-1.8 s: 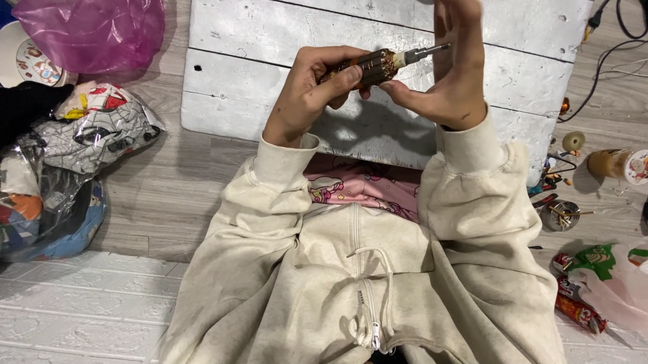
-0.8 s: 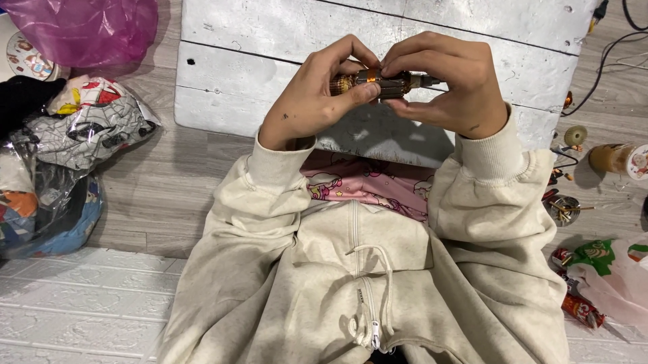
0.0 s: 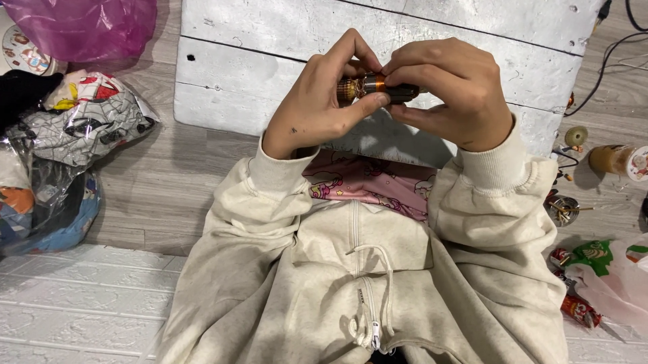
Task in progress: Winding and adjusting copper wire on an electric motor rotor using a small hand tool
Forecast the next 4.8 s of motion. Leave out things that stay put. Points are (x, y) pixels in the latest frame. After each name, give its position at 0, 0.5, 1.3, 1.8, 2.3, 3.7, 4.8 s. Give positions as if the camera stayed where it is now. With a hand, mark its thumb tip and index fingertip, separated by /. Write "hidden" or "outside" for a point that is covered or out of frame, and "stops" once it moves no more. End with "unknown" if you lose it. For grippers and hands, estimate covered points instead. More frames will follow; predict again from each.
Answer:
electric motor rotor with copper windings: (383, 88) (389, 93) (382, 59) (384, 88) (392, 107) (356, 48) (359, 53)
left hand: (382, 103)/(373, 67) (385, 115)/(383, 72) (384, 86)/(375, 52) (380, 109)/(383, 75) (385, 130)/(390, 100) (360, 68)/(354, 35) (360, 69)/(362, 50)
right hand: (388, 105)/(392, 84) (387, 104)/(491, 17) (404, 81)/(396, 91) (393, 76)/(393, 65) (400, 61)/(410, 68) (388, 75)/(373, 65) (392, 89)/(379, 76)

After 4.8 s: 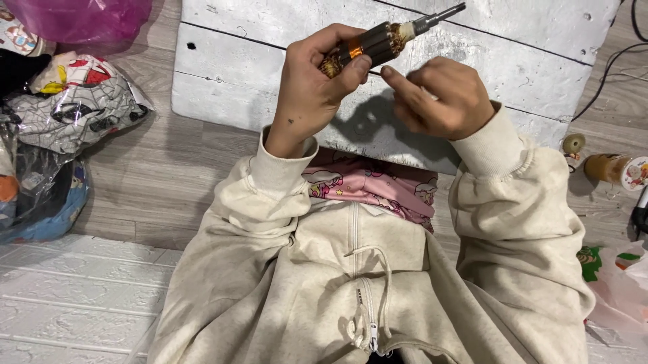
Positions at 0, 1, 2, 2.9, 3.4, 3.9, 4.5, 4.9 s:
electric motor rotor with copper windings: (369, 47) (389, 66) (389, 75) (432, 9) outside outside (445, 1) (432, 4)
left hand: (369, 63)/(371, 43) (389, 86)/(383, 53) (391, 99)/(380, 64) (426, 33)/outside (430, 15)/outside (421, 17)/outside (427, 23)/outside (415, 33)/outside
right hand: (399, 84)/(387, 71) (413, 72)/(418, 70) (393, 94)/(393, 73) (420, 28)/outside (428, 12)/outside (431, 15)/outside (429, 14)/outside (418, 20)/outside

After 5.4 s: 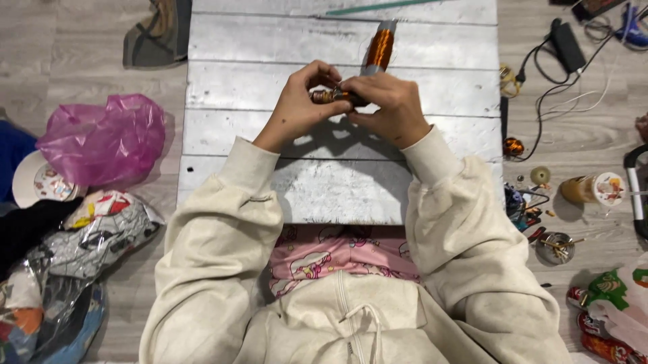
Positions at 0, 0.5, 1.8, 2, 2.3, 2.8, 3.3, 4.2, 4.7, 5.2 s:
electric motor rotor with copper windings: (351, 97) (350, 97) (346, 85) (336, 72) (329, 58) (328, 70) (341, 81) (358, 112) (335, 75) (333, 66)
left hand: (345, 110)/(338, 82) (343, 109)/(344, 89) (344, 99)/(343, 74) (338, 89)/(337, 62) (324, 70)/(328, 53) (322, 73)/(340, 67) (332, 87)/(350, 78) (357, 120)/(361, 105) (334, 89)/(335, 65) (327, 75)/(332, 57)
right hand: (350, 109)/(343, 85) (351, 103)/(343, 85) (341, 109)/(357, 57) (358, 90)/(400, 30) (342, 84)/(346, 70) (351, 83)/(357, 79) (361, 92)/(364, 87) (369, 106)/(363, 100) (348, 95)/(348, 88) (344, 92)/(341, 86)

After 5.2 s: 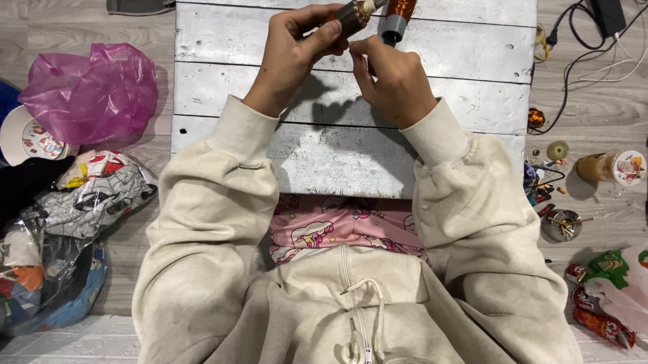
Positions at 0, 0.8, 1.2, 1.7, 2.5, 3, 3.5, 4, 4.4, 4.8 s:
electric motor rotor with copper windings: (346, 21) (352, 71) (358, 75) (342, 27) (341, 24) (342, 26) (346, 20) (345, 22) (343, 28) (343, 28)
left hand: (339, 32)/(346, 10) (348, 83)/(358, 61) (352, 87)/(360, 64) (348, 40)/(348, 13) (333, 23)/(346, 13) (333, 17)/(348, 27) (343, 37)/(353, 25) (350, 39)/(353, 23) (353, 41)/(353, 26) (348, 44)/(344, 15)
right hand: (358, 54)/(355, 46) (366, 46)/(366, 41) (370, 57)/(367, 54) (362, 48)/(360, 45) (360, 39)/(354, 33) (359, 39)/(355, 30) (360, 37)/(358, 28) (360, 40)/(359, 39) (358, 47)/(359, 53) (369, 38)/(373, 23)

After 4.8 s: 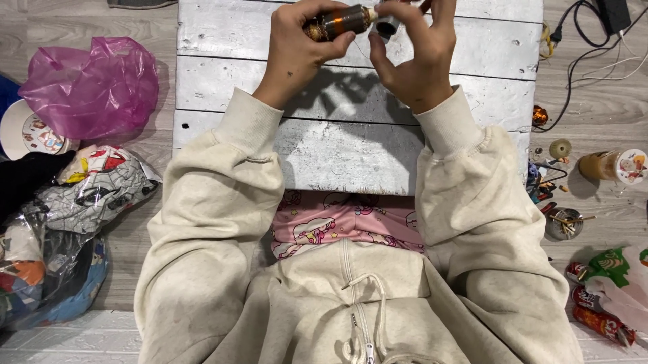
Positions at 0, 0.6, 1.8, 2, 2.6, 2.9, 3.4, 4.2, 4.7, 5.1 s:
electric motor rotor with copper windings: (345, 22) (361, 47) (369, 52) (367, 53) (374, 47) (373, 51) (374, 55) stops
left hand: (350, 39)/(347, 9) (356, 64)/(357, 31) (374, 66)/(362, 38) (375, 67)/(361, 38) (369, 66)/(367, 32) (361, 65)/(367, 41) (362, 70)/(367, 50) (362, 69)/(366, 39) (371, 72)/(373, 41) (358, 75)/(373, 44)
right hand: (372, 32)/(377, 17) (367, 57)/(366, 29) (367, 67)/(370, 37) (363, 66)/(368, 38) (371, 58)/(376, 31) (369, 67)/(374, 36) (371, 68)/(372, 39) (368, 74)/(380, 16) (365, 73)/(374, 22) (368, 75)/(371, 31)

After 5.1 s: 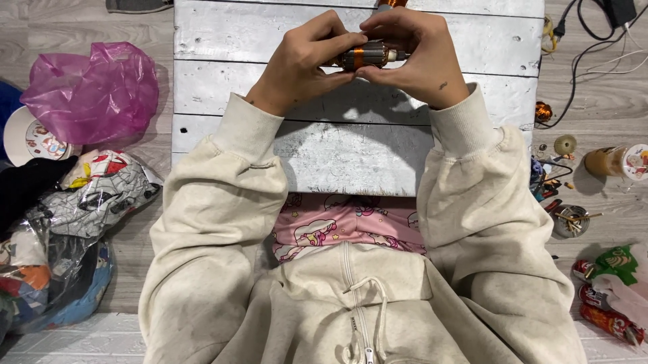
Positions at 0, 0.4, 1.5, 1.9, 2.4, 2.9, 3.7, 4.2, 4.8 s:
electric motor rotor with copper windings: (364, 56) (367, 62) (365, 60) (365, 58) (371, 58) (374, 55) (377, 56) (359, 30) hidden
left hand: (353, 74)/(366, 42) (360, 71)/(369, 47) (361, 70)/(366, 42) (366, 75)/(363, 43) (360, 68)/(370, 44) (366, 66)/(374, 43) (365, 66)/(384, 44) (348, 48)/(353, 11) (339, 20)/(331, 31)
right hand: (363, 74)/(364, 28) (366, 76)/(360, 46) (376, 58)/(361, 42) (361, 79)/(360, 44) (362, 73)/(359, 42) (365, 70)/(363, 43) (367, 72)/(378, 28) (382, 66)/(379, 14) (356, 37)/(350, 42)

